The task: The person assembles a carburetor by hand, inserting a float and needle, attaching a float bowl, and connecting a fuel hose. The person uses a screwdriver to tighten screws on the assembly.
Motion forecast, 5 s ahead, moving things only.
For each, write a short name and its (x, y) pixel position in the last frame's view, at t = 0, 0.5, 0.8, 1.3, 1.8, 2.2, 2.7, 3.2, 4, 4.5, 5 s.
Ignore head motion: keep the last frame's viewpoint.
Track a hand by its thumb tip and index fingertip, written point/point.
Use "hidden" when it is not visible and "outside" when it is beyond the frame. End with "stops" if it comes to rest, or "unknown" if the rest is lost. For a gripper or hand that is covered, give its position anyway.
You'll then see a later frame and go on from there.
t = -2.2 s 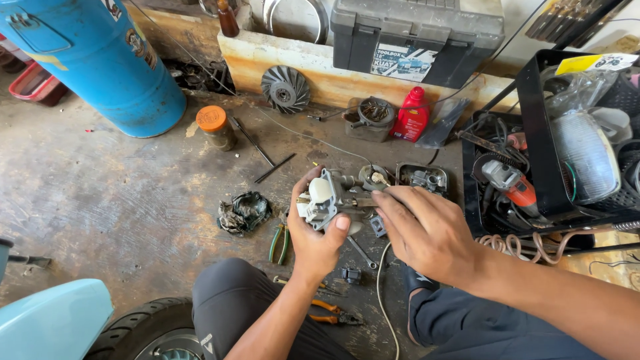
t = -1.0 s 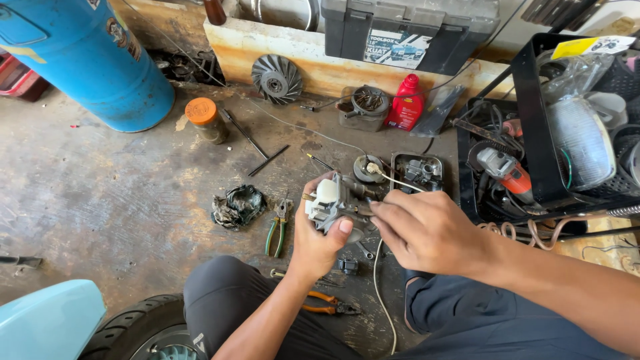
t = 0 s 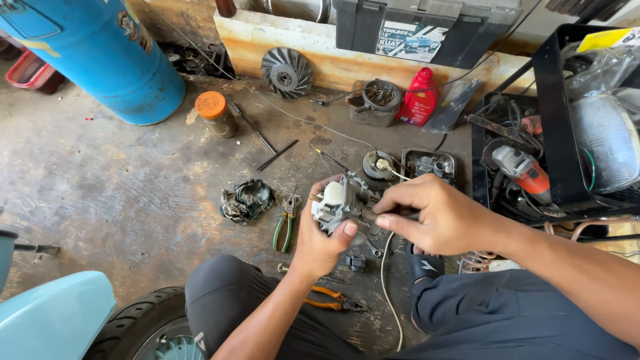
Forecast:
grey metal carburetor with white float: (337, 203) (326, 196) (330, 201) (330, 201) (332, 204) (333, 203) (335, 202) (335, 207) (331, 196) (322, 193) (335, 197)
beige fuel hose: (369, 214) (364, 204) (364, 212) (362, 208) (365, 213) (365, 211) (366, 214) (364, 221) (373, 201) (378, 190) (369, 162)
left hand: (352, 223)/(342, 177) (335, 211)/(336, 180) (338, 217)/(339, 185) (339, 218)/(331, 178) (342, 225)/(324, 172) (351, 224)/(328, 172) (342, 218)/(338, 181) (351, 233)/(336, 176) (346, 222)/(326, 163) (341, 225)/(307, 159) (375, 228)/(300, 180)
right hand: (390, 218)/(382, 222) (376, 205)/(375, 191) (374, 215)/(377, 203) (375, 212)/(376, 205) (382, 213)/(384, 227) (372, 209)/(381, 218) (371, 217)/(383, 210) (377, 216)/(376, 232) (359, 208)/(371, 212) (417, 132)/(397, 128) (368, 240)/(345, 166)

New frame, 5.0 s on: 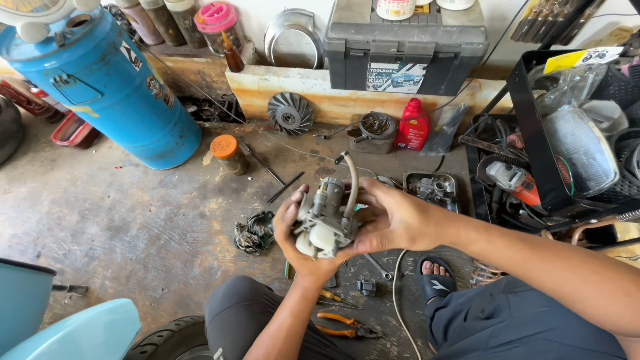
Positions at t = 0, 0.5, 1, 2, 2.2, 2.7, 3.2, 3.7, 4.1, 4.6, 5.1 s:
grey metal carburetor with white float: (326, 216) (329, 203) (349, 201) (357, 221) (367, 227) (366, 235) (356, 220) (346, 241) (342, 229) (345, 223) (345, 221)
beige fuel hose: (354, 182) (361, 177) (371, 183) hidden hidden hidden (362, 203) (333, 212) (325, 200) (327, 193) (325, 193)
left hand: (367, 243)/(294, 203) (360, 237)/(296, 200) (364, 242)/(323, 205) (368, 240)/(353, 214) (375, 249)/(365, 226) (382, 251)/(365, 232) (363, 219)/(352, 205) (330, 222)/(330, 222) (327, 220)/(332, 206) (348, 237)/(342, 210) (347, 236)/(341, 207)
right hand: (358, 253)/(334, 187) (357, 249)/(344, 165) (381, 233)/(362, 157) (379, 212)/(358, 189) (375, 225)/(367, 200) (361, 223)/(378, 214) (371, 178)/(366, 174) (390, 166)/(381, 175) (444, 115)/(434, 110) (423, 133)/(410, 133) (420, 138)/(409, 125)

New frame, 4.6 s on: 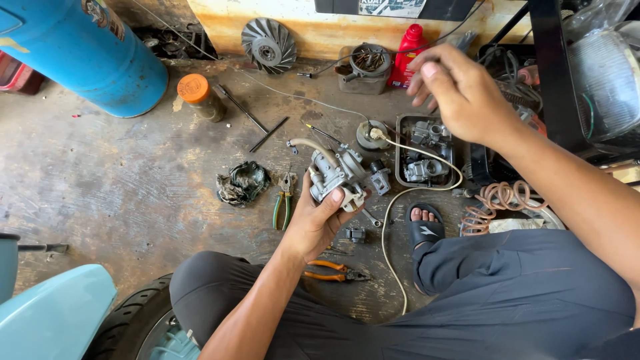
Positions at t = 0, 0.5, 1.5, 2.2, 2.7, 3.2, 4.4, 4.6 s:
left hand: (339, 194)/(332, 163) (338, 193)/(330, 160) (308, 178)/(332, 166) (304, 172)/(353, 179) (307, 173)/(356, 181) (316, 182)/(354, 184) (321, 188)/(343, 172) (322, 190)/(342, 173)
right hand: (429, 69)/(413, 69) (426, 75)/(414, 57) (361, 181)/(339, 176) (366, 181)/(346, 172) (370, 181)/(347, 171) stops

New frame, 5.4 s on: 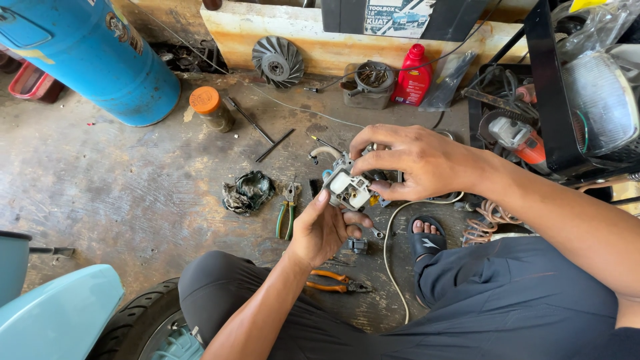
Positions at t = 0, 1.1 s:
left hand: (322, 194)/(353, 181) (305, 177)/(356, 181)

